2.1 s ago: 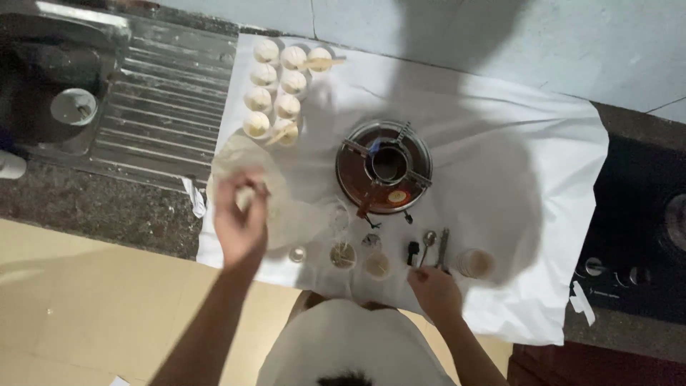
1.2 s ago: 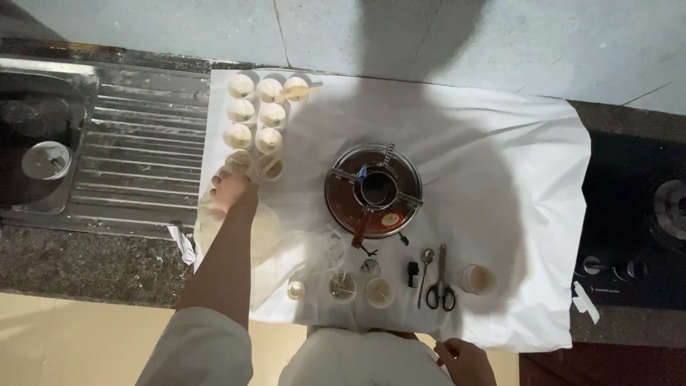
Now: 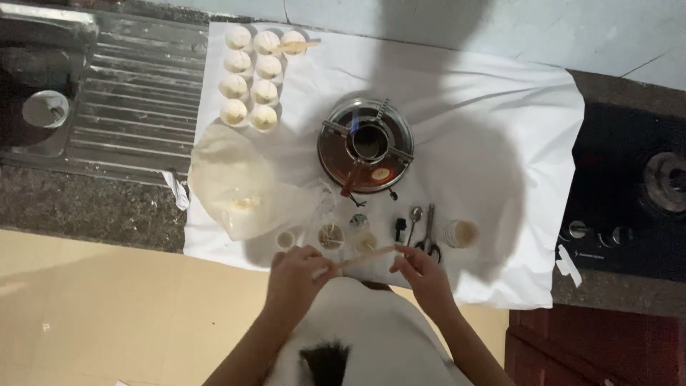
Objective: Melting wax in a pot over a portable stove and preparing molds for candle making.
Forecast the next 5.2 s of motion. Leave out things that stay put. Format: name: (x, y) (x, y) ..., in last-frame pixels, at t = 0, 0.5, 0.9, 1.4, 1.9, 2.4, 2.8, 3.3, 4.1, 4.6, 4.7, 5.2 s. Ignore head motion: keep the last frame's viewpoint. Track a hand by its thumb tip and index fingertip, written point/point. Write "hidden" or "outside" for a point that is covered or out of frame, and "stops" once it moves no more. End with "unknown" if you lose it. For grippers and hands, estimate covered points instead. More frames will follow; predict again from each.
wooden wick-holder stick: (362, 258) (371, 263) (375, 250) (375, 249) (375, 249) (375, 248) (370, 245) (375, 243) (375, 245) (373, 243) stops
left hand: (334, 270)/(333, 267) (346, 271)/(345, 268) (350, 261)/(347, 260) (351, 261)/(347, 259) (350, 261)/(347, 259) (349, 257)/(345, 255) (346, 260)/(341, 251) (337, 269)/(333, 260) (332, 271)/(329, 265) (333, 272)/(329, 265) (334, 267)/(329, 262) (357, 196)/(337, 200)
right hand: (398, 259)/(392, 259) (396, 253)/(395, 254) (397, 242)/(395, 244) (395, 241)/(395, 243) (396, 240)/(395, 242) (394, 241)/(393, 242) (391, 236)/(391, 237) (390, 234)/(393, 235) (390, 234)/(391, 236) (389, 233)/(389, 234) (388, 231)/(390, 234) (411, 248)/(403, 254)

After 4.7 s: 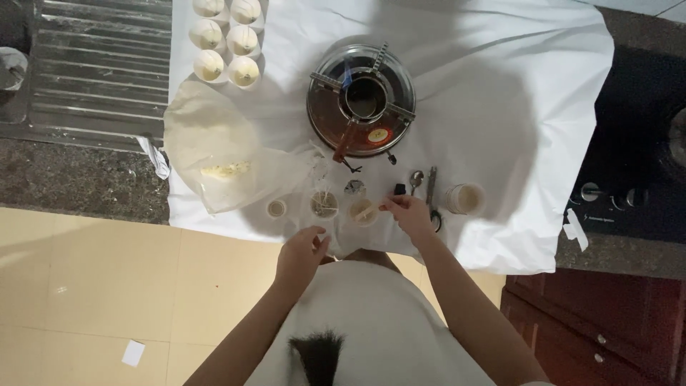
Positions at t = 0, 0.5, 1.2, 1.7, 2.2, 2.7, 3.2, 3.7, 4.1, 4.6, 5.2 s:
small steel pot with wooden handle: (366, 98) (366, 98) (364, 95) (366, 96) (366, 94) (381, 100) (391, 173) (380, 185) (375, 190) (370, 193) (367, 193)
left hand: (328, 237)/(323, 232) (352, 160)/(331, 165) (347, 164)/(353, 170) (367, 174)/(369, 175) (368, 176)/(369, 179) (339, 205)/(347, 208) (287, 254)/(296, 263) (254, 277)/(264, 282) (248, 286)/(258, 290) stops
right hand: (386, 198)/(388, 201) (411, 215)/(402, 221) (410, 196)/(403, 203) (366, 150)/(366, 165) (371, 146)/(372, 157) (402, 162)/(396, 175) (431, 226)/(428, 236) (426, 233)/(423, 230) (424, 232)/(420, 227) (420, 233)/(424, 236) (420, 234)/(424, 226)

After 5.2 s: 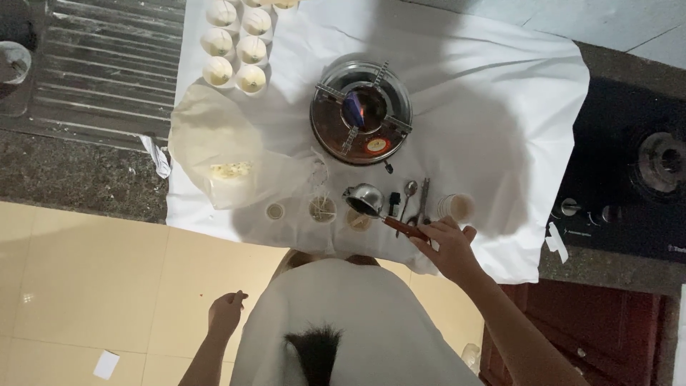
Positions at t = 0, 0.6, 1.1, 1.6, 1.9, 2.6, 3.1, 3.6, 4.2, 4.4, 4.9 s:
small steel pot with wooden handle: (364, 199) (362, 201) (362, 202) (361, 204) (361, 205) (360, 208) (358, 209) (363, 196) (378, 106) (366, 103) (366, 113)
right hand: (413, 241)/(417, 234) (413, 240)/(418, 237) (415, 240)/(418, 233) (415, 240)/(417, 232) (415, 240)/(418, 232) (416, 239)/(418, 231) (414, 240)/(416, 231) (418, 232)/(418, 227) (401, 149)/(394, 161) (386, 141)/(385, 158) (356, 164)/(349, 170)

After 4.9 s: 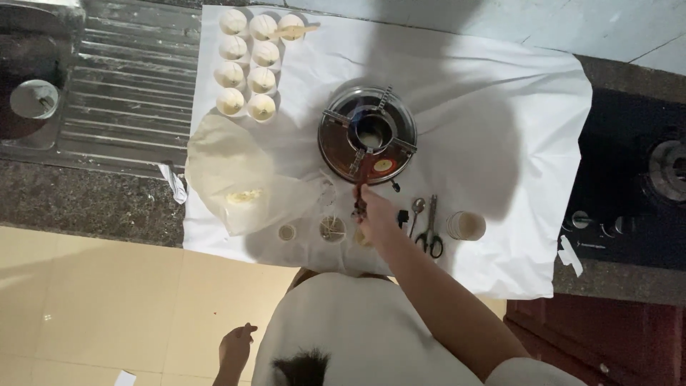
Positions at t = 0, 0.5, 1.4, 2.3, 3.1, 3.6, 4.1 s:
wooden wick-holder stick: (369, 237) (369, 237) (369, 237) (369, 237) (369, 237) (367, 238) (310, 218)
white paper cup with wick: (363, 237) (363, 237) (363, 237) (368, 238) (367, 238) (371, 238) (312, 216)
left hand: (247, 324)/(257, 330) (244, 331)/(257, 338) (306, 261)/(305, 262) (353, 228)/(349, 234) (355, 227)/(350, 230) (357, 227)/(350, 232) (293, 208)/(289, 213)
right hand: (362, 184)/(356, 190) (346, 182)/(341, 189) (390, 246)/(391, 248) (408, 270)/(404, 283) (406, 273)/(400, 285) (403, 271)/(400, 286) (412, 272)/(407, 285)

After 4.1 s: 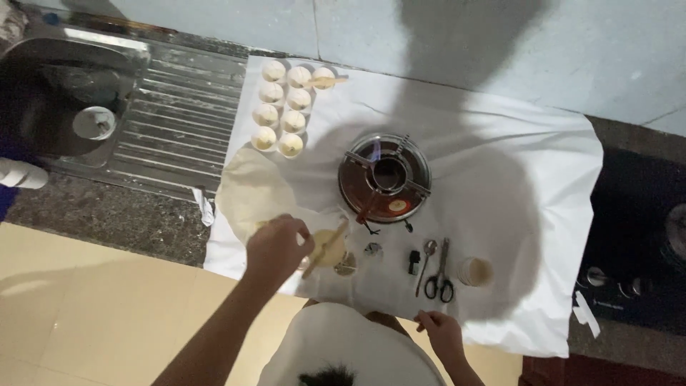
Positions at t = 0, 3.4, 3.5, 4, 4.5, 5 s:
wooden wick-holder stick: (325, 249) (319, 107) stops
white paper cup with wick: (327, 248) (320, 107) stops
empty white paper cup: (478, 272) (478, 272) (478, 272) (475, 277) (485, 274) (411, 272)
left hand: (310, 238)/(306, 243) (225, 106)/(221, 106) (201, 135)/(193, 141) (242, 270)/(253, 268) (269, 290)/(282, 290) (284, 303)/(299, 305)
right hand: (420, 313)/(414, 326) (431, 338)/(428, 352) (445, 323)/(451, 340) (471, 293)/(475, 286) (473, 285)/(487, 287) (420, 295)/(414, 286)

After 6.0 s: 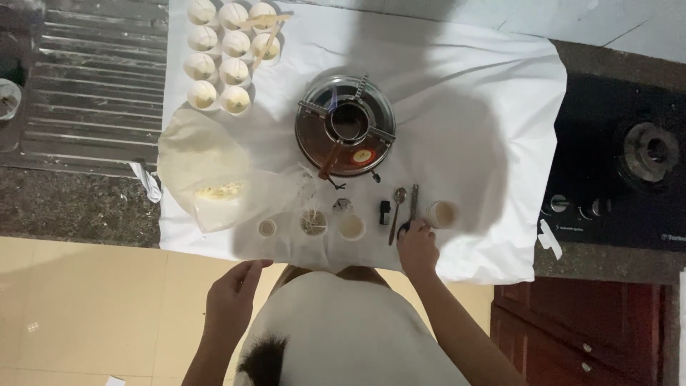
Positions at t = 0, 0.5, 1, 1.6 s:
black-handled scissors: (413, 218) (414, 220) (413, 240) (293, 227)
left hand: (256, 267)/(272, 265) (248, 266)/(264, 277) (207, 235)/(167, 222) (215, 140)/(212, 141)
right hand: (404, 231)/(422, 221) (414, 238)/(429, 222) (412, 255)/(419, 244) (308, 245)/(305, 232)

